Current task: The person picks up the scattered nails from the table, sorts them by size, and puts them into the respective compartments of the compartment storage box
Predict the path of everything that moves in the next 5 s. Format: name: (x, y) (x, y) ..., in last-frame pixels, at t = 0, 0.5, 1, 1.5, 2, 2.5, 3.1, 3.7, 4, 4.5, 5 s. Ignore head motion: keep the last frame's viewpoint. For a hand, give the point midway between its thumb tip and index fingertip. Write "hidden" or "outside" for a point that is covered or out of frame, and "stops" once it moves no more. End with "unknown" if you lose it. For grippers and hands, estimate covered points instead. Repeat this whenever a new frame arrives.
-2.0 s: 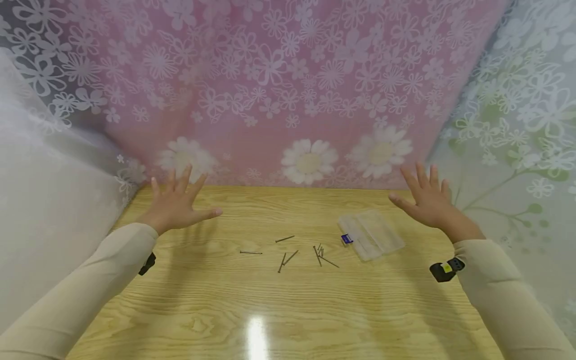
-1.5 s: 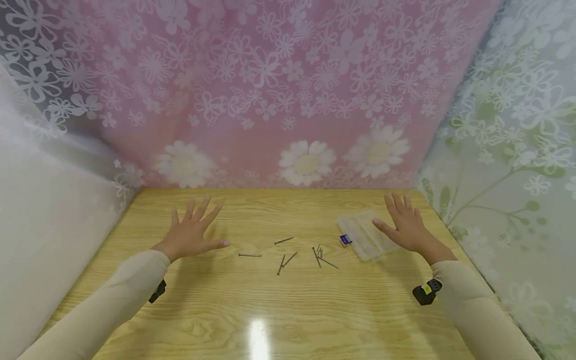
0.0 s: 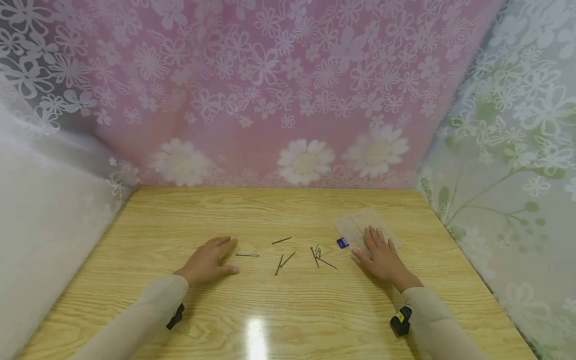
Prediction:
long dark nail: (248, 255) (248, 255) (248, 257) (248, 254) (263, 247) (299, 230) (338, 228) (353, 231) (353, 233) (358, 235) (360, 233)
left hand: (243, 253) (247, 257) (245, 257) (245, 257) (261, 249) (296, 232) (336, 231) (352, 228) (353, 229) (358, 226) (343, 223)

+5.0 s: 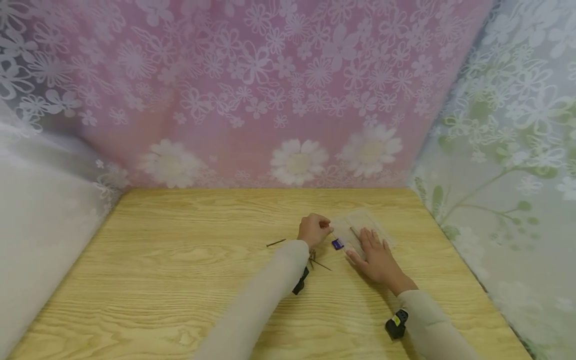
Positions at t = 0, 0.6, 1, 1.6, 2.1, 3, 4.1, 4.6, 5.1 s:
long dark nail: (275, 242) (275, 242) (275, 242) (275, 243) (275, 243) (275, 240) (299, 236) (325, 232) (340, 227)
left hand: (337, 224) (298, 228) (280, 238) (272, 245) (272, 245) (274, 244) (298, 230) (324, 225) (340, 221)

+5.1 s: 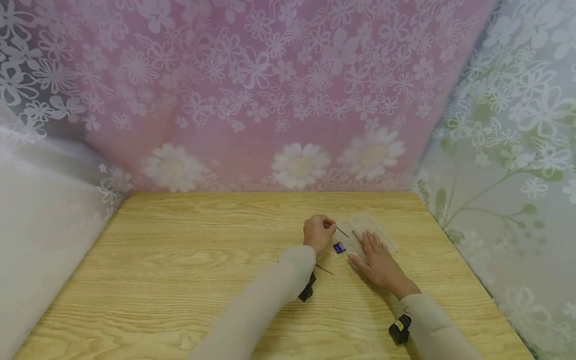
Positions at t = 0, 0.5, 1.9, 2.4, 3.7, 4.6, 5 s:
long dark nail: (274, 272) (274, 272) (274, 272) (274, 272) (275, 268) (276, 268) (276, 258)
left hand: (342, 224) (349, 228) (333, 230) (308, 236) (279, 279) (274, 276) (275, 266)

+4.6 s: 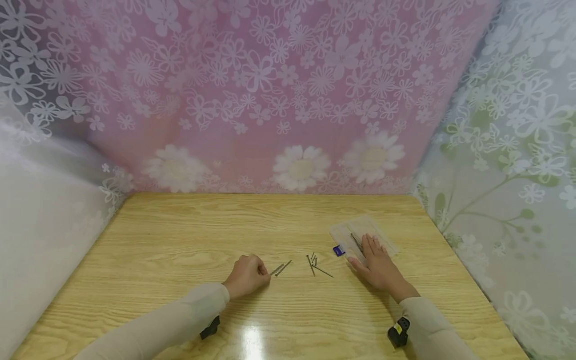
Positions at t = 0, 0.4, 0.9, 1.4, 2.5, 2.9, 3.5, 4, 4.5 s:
long dark nail: (276, 269) (277, 260) (294, 245) (314, 246) (349, 239) (355, 240) (353, 243) (354, 237) (354, 237)
left hand: (275, 277) (276, 267) (292, 248) (317, 234) (347, 230) (353, 232) (351, 235) (354, 234) (341, 233)

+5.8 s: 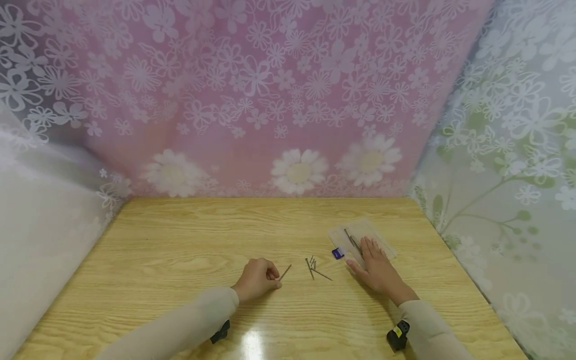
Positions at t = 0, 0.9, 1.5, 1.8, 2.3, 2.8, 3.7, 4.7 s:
long dark nail: (284, 273) (291, 275) (290, 272) (292, 264) (306, 246) (329, 237) (346, 240) (353, 243)
left hand: (286, 280) (289, 278) (287, 274) (290, 265) (305, 242) (327, 233) (346, 231) (353, 236)

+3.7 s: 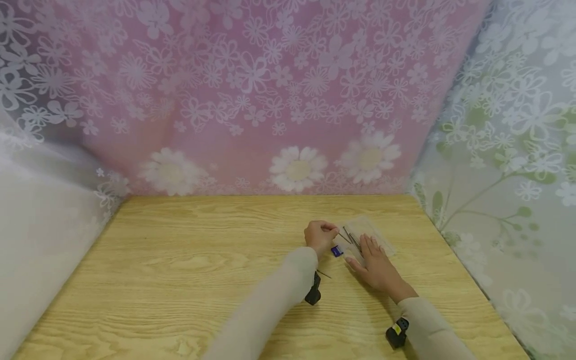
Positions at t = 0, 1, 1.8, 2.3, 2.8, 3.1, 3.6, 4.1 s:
left hand: (344, 229) (352, 234) (350, 231) (333, 230) (311, 249) (312, 255) (312, 257) (310, 260)

